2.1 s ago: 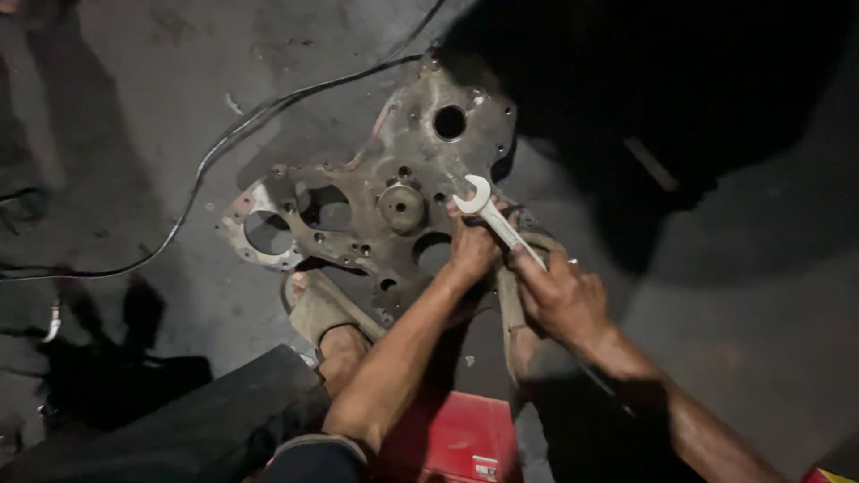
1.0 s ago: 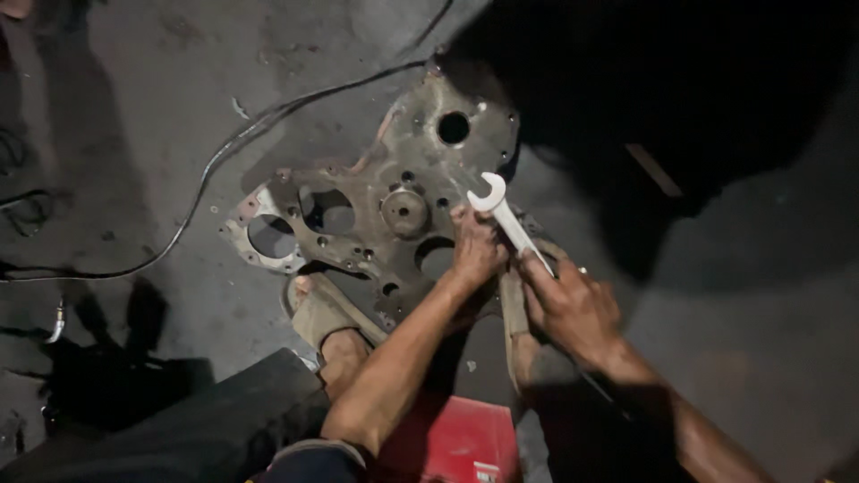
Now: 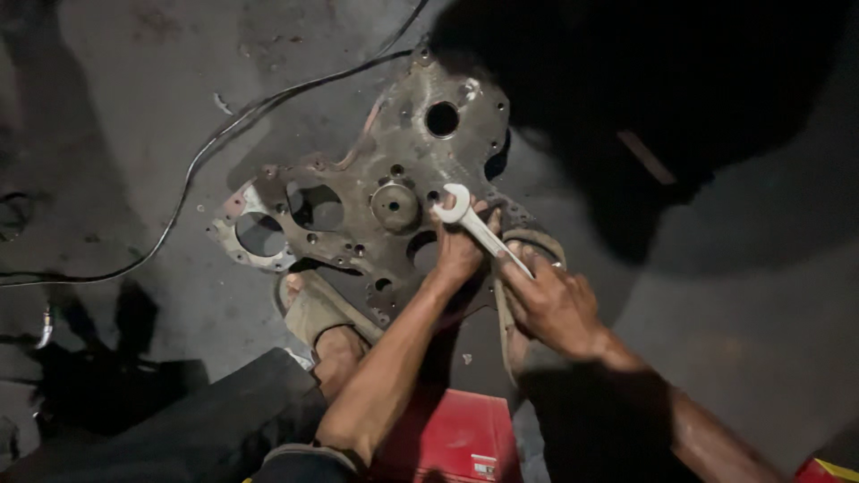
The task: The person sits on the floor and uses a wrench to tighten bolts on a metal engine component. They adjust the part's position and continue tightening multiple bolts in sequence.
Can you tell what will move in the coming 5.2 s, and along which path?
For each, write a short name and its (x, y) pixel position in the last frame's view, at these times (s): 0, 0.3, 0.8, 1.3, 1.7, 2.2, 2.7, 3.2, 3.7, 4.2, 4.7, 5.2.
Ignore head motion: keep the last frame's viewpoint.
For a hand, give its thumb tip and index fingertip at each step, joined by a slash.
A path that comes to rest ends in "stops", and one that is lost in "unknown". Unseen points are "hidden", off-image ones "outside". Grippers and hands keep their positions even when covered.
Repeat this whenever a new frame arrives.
silver open-end wrench: (501, 251) (475, 255) (484, 248) (487, 240) (472, 255) (485, 245) (490, 228) (491, 233) (489, 235) (482, 246) (474, 251) (469, 255)
dark flat scraper blade: (481, 215) (468, 201) (470, 204) (468, 199) (472, 198) (475, 201) (474, 194) (474, 198) (472, 196) (470, 195) (468, 195) (462, 187)
left hand: (495, 219)/(481, 211) (480, 199)/(472, 194) (484, 218)/(490, 200) (486, 212)/(485, 195) (478, 200)/(464, 191) (486, 209)/(492, 195) (481, 199)/(467, 187) (484, 198)/(471, 190) (488, 204)/(483, 188) (483, 201)/(460, 184) (481, 193)/(474, 194) (476, 189)/(464, 184)
right hand: (510, 293)/(499, 258) (492, 293)/(476, 263) (514, 290)/(485, 263) (512, 283)/(493, 261) (503, 285)/(481, 272) (510, 279)/(486, 255) (511, 274)/(490, 236) (518, 270)/(495, 247) (519, 277)/(493, 257) (507, 278)/(488, 261) (504, 283)/(488, 274) (497, 285)/(477, 278)

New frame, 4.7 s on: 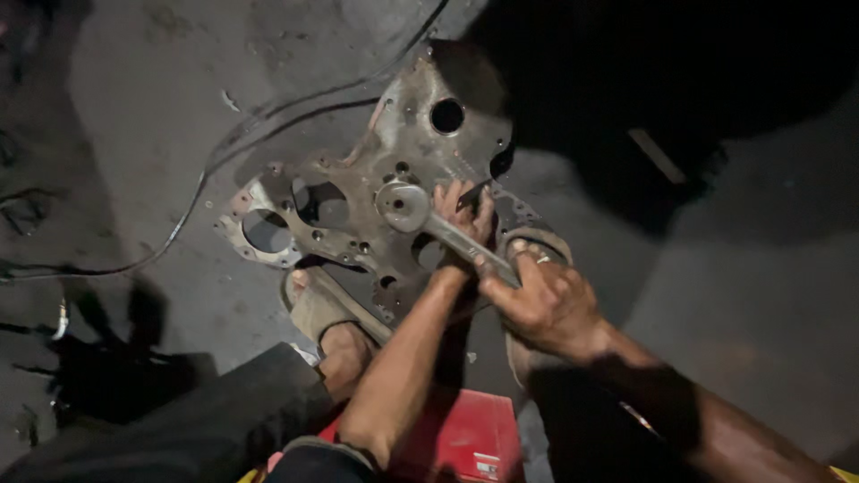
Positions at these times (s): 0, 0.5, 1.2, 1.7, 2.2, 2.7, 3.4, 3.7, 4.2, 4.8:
silver open-end wrench: (475, 252) (470, 256) (483, 234) (461, 250) (460, 256) (467, 254) (464, 238) (479, 239) (481, 229) (473, 237)
dark flat scraper blade: (471, 196) (464, 188) (464, 189) (454, 186) (462, 185) (466, 182) (460, 187) (468, 193) (469, 187) (459, 183)
left hand: (484, 194)/(476, 195) (478, 189)/(467, 185) (487, 192)/(469, 179) (480, 187)/(464, 180) (477, 187)/(464, 180) (482, 186)/(481, 172) (478, 186)/(473, 185) (484, 184)/(479, 185) (486, 177)/(476, 178) (477, 175)/(477, 173)
right hand: (505, 284)/(489, 275) (498, 286)/(478, 279) (506, 274)/(481, 251) (485, 274)/(467, 265) (481, 275)/(467, 267) (498, 271)/(462, 254) (491, 278)/(471, 261) (508, 267)/(490, 255) (513, 264)/(486, 243) (502, 271)/(479, 246)

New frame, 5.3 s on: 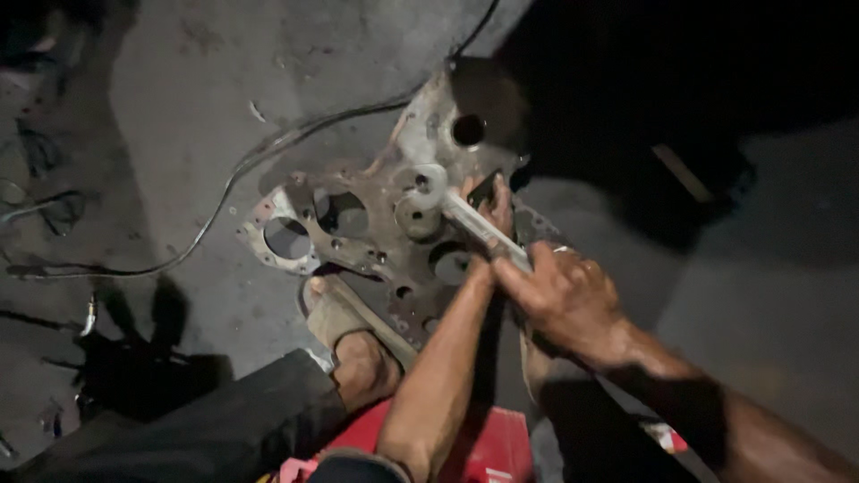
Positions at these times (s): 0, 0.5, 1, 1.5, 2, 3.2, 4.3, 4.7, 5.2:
silver open-end wrench: (491, 237) (482, 235) (491, 233) (494, 221) (501, 226) (493, 224) (493, 220) (490, 227) (484, 227)
dark flat scraper blade: (482, 189) (475, 180) (488, 184) (482, 179) (488, 186) (476, 177) (482, 173) (484, 176) (477, 172)
left hand: (498, 178)/(488, 181) (485, 171)/(473, 170) (498, 177)/(484, 173) (496, 175)/(482, 172) (501, 180)/(480, 177) (494, 172)/(486, 173) (500, 168)/(492, 169) (514, 173)/(500, 172) (501, 171)/(499, 171)
right hand: (517, 274)/(498, 257) (513, 280)/(484, 246) (510, 270)/(492, 244) (509, 261)/(492, 231) (526, 266)/(503, 239) (523, 257)/(498, 240) (521, 263)/(495, 235) (522, 257)/(492, 243) (512, 253)/(489, 243)

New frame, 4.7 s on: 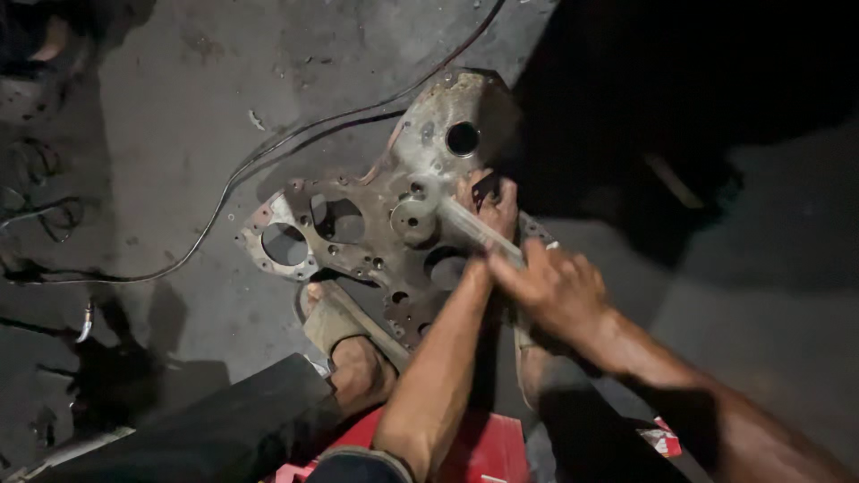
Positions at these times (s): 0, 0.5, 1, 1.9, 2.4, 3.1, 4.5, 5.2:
silver open-end wrench: (491, 239) (485, 239) (482, 259) (508, 220) (510, 231) (496, 237) (495, 232) (493, 240)
left hand: (515, 186)/(502, 185) (503, 184)/(500, 183) (504, 188)/(502, 182) (509, 176)/(498, 176) (512, 174)/(507, 177) (504, 180)/(501, 163) (506, 170)/(503, 180) (505, 173)/(493, 177)
right hand: (522, 268)/(493, 254) (512, 265)/(490, 255) (503, 276)/(498, 277) (539, 269)/(517, 241) (541, 263)/(520, 248) (530, 266)/(500, 251) (533, 258)/(502, 247) (526, 266)/(502, 253)

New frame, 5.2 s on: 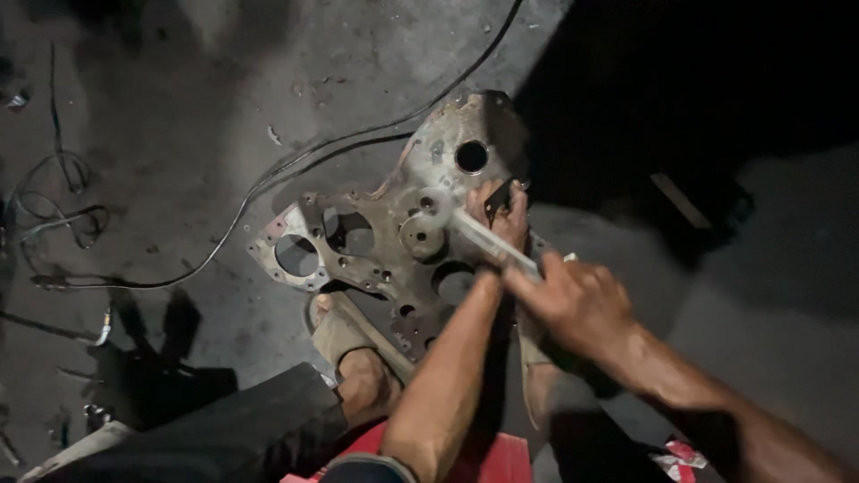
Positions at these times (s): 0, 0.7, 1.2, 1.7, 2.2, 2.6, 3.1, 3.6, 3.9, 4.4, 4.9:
silver open-end wrench: (499, 250) (514, 233) (496, 256) (486, 257) (516, 246) (503, 250) (503, 245) (515, 245) (500, 242) (506, 245) (513, 257)
left hand: (513, 184)/(501, 187) (519, 189)/(516, 191) (519, 182)/(513, 198) (510, 185)/(496, 179) (514, 185)/(509, 189) (520, 193)/(513, 187) (519, 193)/(516, 183) (521, 179)/(513, 184) (508, 189)/(509, 173) (526, 184)/(521, 182) (521, 179)/(509, 173)
right hand: (532, 275)/(508, 263) (542, 267)/(519, 257) (531, 279)/(515, 273) (503, 298)/(499, 272) (542, 278)/(502, 243) (539, 272)/(496, 257) (530, 272)/(515, 263) (530, 274)/(524, 264) (529, 277)/(511, 265) (528, 274)/(514, 262) (544, 287)/(511, 261)

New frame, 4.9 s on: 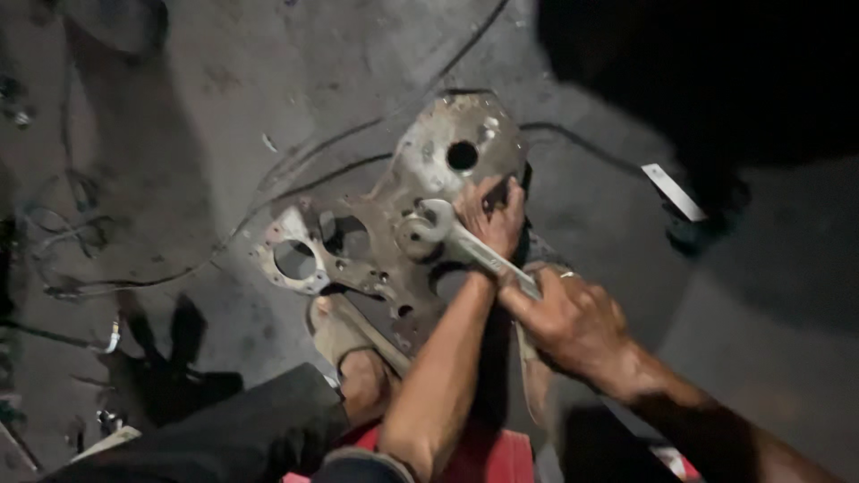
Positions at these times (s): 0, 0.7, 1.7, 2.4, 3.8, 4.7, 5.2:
silver open-end wrench: (499, 266) (492, 253) (557, 216) (542, 139) (562, 133) (551, 164) (570, 157)
dark flat scraper blade: (495, 196) (492, 198) (510, 119) (514, 133) (523, 137) (519, 141) (524, 148)
left hand: (509, 188)/(497, 182) (518, 188)/(509, 181) (509, 150)/(505, 130) (492, 160)/(500, 130) (498, 166)/(511, 134) (511, 162)/(512, 139) (501, 180)/(523, 140)
right hand: (531, 294)/(497, 270) (509, 296)/(508, 275) (567, 242)/(572, 232) (553, 168)/(554, 138) (545, 176)/(558, 169) (553, 198)/(558, 176) (555, 202)/(558, 183)

